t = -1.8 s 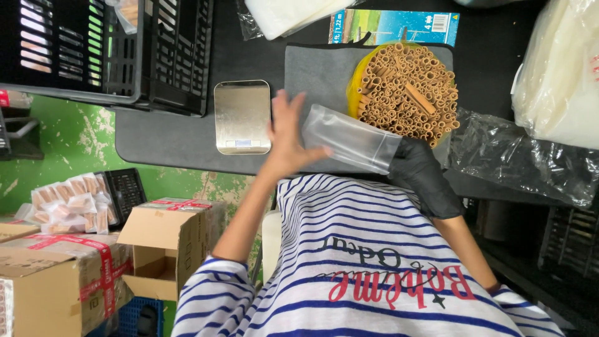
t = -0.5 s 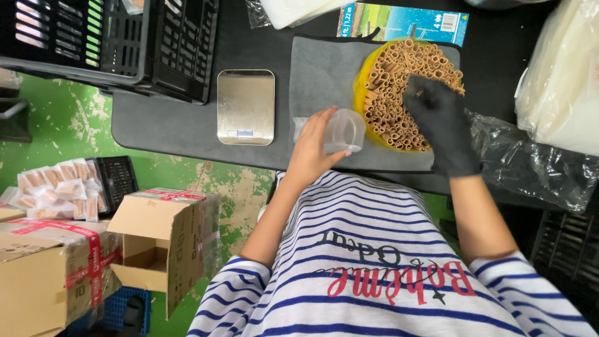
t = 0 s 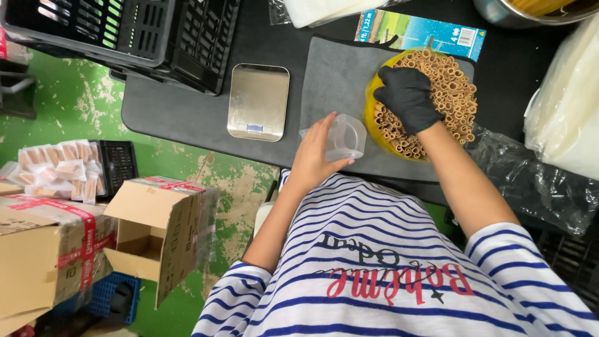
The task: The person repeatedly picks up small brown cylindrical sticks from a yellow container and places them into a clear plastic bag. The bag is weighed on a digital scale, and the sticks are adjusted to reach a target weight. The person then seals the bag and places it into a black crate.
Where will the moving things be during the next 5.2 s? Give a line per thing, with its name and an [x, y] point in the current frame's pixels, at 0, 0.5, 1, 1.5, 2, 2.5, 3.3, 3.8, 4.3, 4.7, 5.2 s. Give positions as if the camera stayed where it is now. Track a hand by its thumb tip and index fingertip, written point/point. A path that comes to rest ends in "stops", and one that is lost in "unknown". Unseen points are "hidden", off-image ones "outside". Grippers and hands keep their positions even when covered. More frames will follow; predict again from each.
clear plastic bag: [339, 138] [332, 133] [346, 127] [370, 124] [361, 116] [349, 121] [353, 121] [346, 128] [357, 131] [358, 130] [364, 131]
handful of cinnamon sticks: hidden hidden [423, 81] [461, 106] [420, 132] hidden hidden hidden hidden hidden hidden
cinnamon stick: hidden hidden hidden hidden hidden [456, 122] [412, 142] hidden hidden hidden hidden
small bunch of cinnamon sticks: hidden hidden hidden [417, 100] [417, 100] [417, 100] [417, 100] [417, 100] [417, 100] [417, 102] [449, 114]
left hand: [352, 163]/[335, 113] [346, 159]/[325, 109] [360, 152]/[341, 102] [379, 149]/[371, 100] [377, 145]/[399, 104] [373, 142]/[385, 105] [367, 143]/[365, 101] [368, 147]/[374, 116] [368, 153]/[346, 104] [368, 153]/[348, 104] [372, 155]/[355, 104]
right hand: [373, 93]/[384, 79] [382, 96]/[388, 85] [426, 86]/[430, 71] [478, 107]/[487, 100] [417, 138]/[434, 117] [387, 134]/[383, 113] [432, 152]/[443, 127] [376, 145]/[373, 132] [409, 110]/[418, 98] [416, 117]/[425, 111] [446, 125]/[449, 127]

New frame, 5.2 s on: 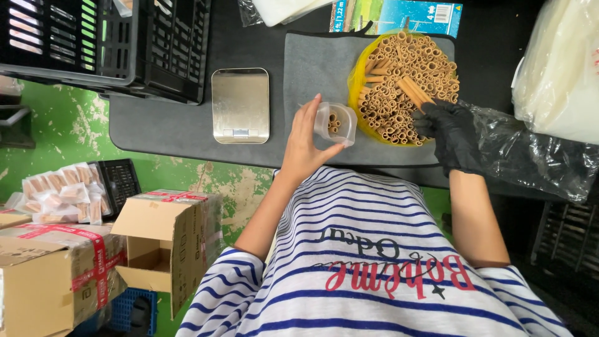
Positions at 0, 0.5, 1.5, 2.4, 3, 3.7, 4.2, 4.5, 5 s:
clear plastic bag: [332, 122] [316, 118] [315, 127] [315, 127] [314, 125] [322, 114] [320, 117] [316, 125] [304, 131]
small bunch of cinnamon sticks: [416, 94] [369, 130] hidden hidden hidden hidden hidden hidden hidden
small bunch of cinnamon sticks: hidden hidden hidden hidden hidden [409, 90] [362, 116] hidden hidden
left hand: [345, 145]/[318, 95] [338, 137]/[329, 104] [331, 144]/[295, 105] [330, 146]/[297, 103] [329, 143]/[301, 113] [337, 130]/[299, 96] [347, 137]/[344, 111] [343, 134]/[357, 119] [326, 138]/[315, 112]
right hand: [420, 105]/[424, 106] [383, 140]/[387, 126] [366, 102]/[363, 81] [355, 101]/[356, 88] [363, 76]/[363, 82] [426, 89]/[436, 87] [373, 117]/[378, 103] [355, 117]/[364, 98] [350, 115]/[357, 105]

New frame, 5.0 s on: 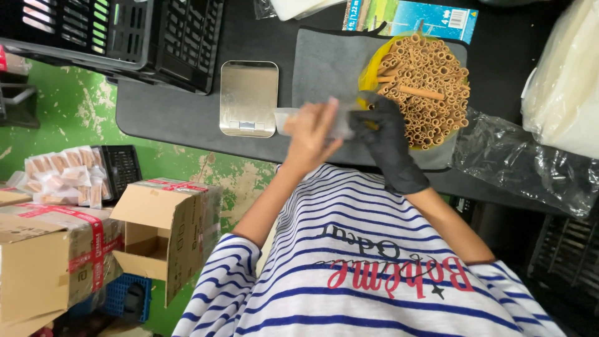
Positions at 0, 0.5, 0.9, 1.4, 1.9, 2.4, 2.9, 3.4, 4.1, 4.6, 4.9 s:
clear plastic bag: [316, 122] [229, 85] [230, 88] [230, 88] [230, 88] [230, 88] [230, 88] [222, 84] [305, 106] [303, 107] [303, 130]
cinnamon stick: [421, 93] [421, 93] [421, 93] [421, 93] [425, 96] [414, 91] [403, 86] [392, 81] [359, 101] [338, 114] [342, 115]
left hand: [339, 130]/[331, 102] [260, 86]/[187, 85] [207, 105]/[143, 119] [204, 112]/[150, 114] [225, 109]/[167, 100] [221, 129]/[166, 124] [227, 117]/[172, 107] [251, 82]/[187, 81] [335, 110]/[350, 98] [327, 124]/[341, 86] [333, 154]/[347, 104]
right hand: [367, 106]/[376, 96] [454, 112]/[459, 105] [469, 115]/[471, 111] [451, 108]/[459, 99] [437, 106]/[439, 91] [403, 99]/[406, 86] [376, 100]/[381, 91] [404, 80]/[403, 72] [365, 122]/[366, 117] [357, 120]/[360, 114] [355, 127]/[356, 124]

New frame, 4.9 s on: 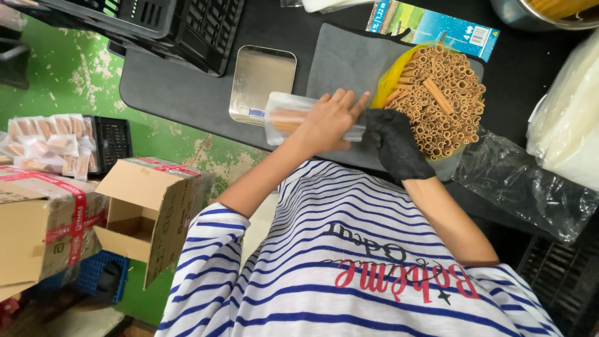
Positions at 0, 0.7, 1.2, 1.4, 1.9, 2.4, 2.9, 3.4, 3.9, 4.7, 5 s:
clear plastic bag: [314, 120] [355, 120] [348, 127] [349, 129] [348, 124] [342, 123] [338, 123] [338, 122] [341, 121] [343, 127] [348, 137]
cinnamon stick: [356, 110] [364, 115] [360, 125] [363, 125] [361, 121] [390, 106] hidden hidden hidden hidden hidden
left hand: [345, 147]/[367, 97] [355, 146]/[353, 81] [331, 122]/[325, 101] [331, 124]/[322, 103] [326, 120]/[315, 100] [353, 142]/[343, 98] [347, 141]/[332, 100] [346, 143]/[332, 99] [349, 143]/[337, 96] [359, 148]/[382, 120] [371, 142]/[397, 121]
right hand: [369, 122]/[371, 119] [381, 123]/[387, 113] [381, 127]/[388, 121] [387, 125]/[391, 121] [381, 121]/[386, 113] [404, 106]/[408, 99] [421, 78]/[425, 85] [403, 93]/[409, 88] [410, 86]/[416, 95] [403, 140]/[399, 139] [396, 139]/[401, 124]

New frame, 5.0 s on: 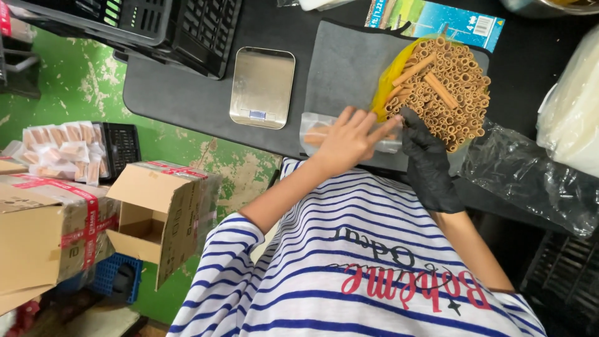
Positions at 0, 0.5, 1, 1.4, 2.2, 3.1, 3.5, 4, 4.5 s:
clear plastic bag: [350, 136] [355, 122] [364, 117] [358, 112] [371, 117] [242, 80] stops
thin cinnamon stick: [384, 138] [372, 124] [381, 115] [379, 118] hidden hidden hidden hidden hidden
left hand: [373, 140]/[399, 118] [338, 136]/[336, 106] [329, 110]/[319, 98] [334, 116]/[310, 80] [340, 114]/[329, 69] [272, 92]/[197, 73] [208, 124]/[142, 138] [211, 123]/[159, 122] [237, 102]/[189, 83]
right hand: [399, 136]/[404, 120] [399, 122]/[417, 94] [403, 120]/[416, 86] [408, 114]/[408, 106] [404, 122]/[401, 91] [439, 136]/[445, 130] [439, 138]/[444, 131] [419, 139]/[429, 126] [441, 132]/[443, 127]

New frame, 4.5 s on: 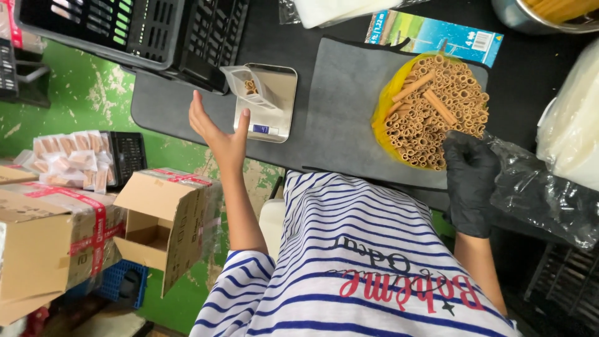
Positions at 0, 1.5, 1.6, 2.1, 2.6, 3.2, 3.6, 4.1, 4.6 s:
clear plastic bag: [249, 88] [350, 79] [353, 83] [330, 106] [350, 120] [351, 136] [347, 113] [260, 78] [258, 78]
cinnamon stick: hidden [468, 100] [462, 100] [453, 95] [379, 126] hidden hidden hidden hidden
left hand: [244, 110]/[196, 92] [360, 100]/[338, 50] [363, 107]/[340, 55] [344, 126]/[317, 83] [362, 145]/[387, 100] [374, 154]/[399, 115] [345, 135]/[353, 92] [287, 86]/[217, 62] [246, 108]/[180, 94]
right hand: [446, 139]/[449, 134] [489, 113]/[500, 109] [484, 110]/[496, 105] [476, 107]/[486, 100] [404, 131]/[410, 123] [391, 144]/[386, 140] [393, 114]/[389, 107] [466, 118]/[470, 111] [487, 123]/[544, 105]

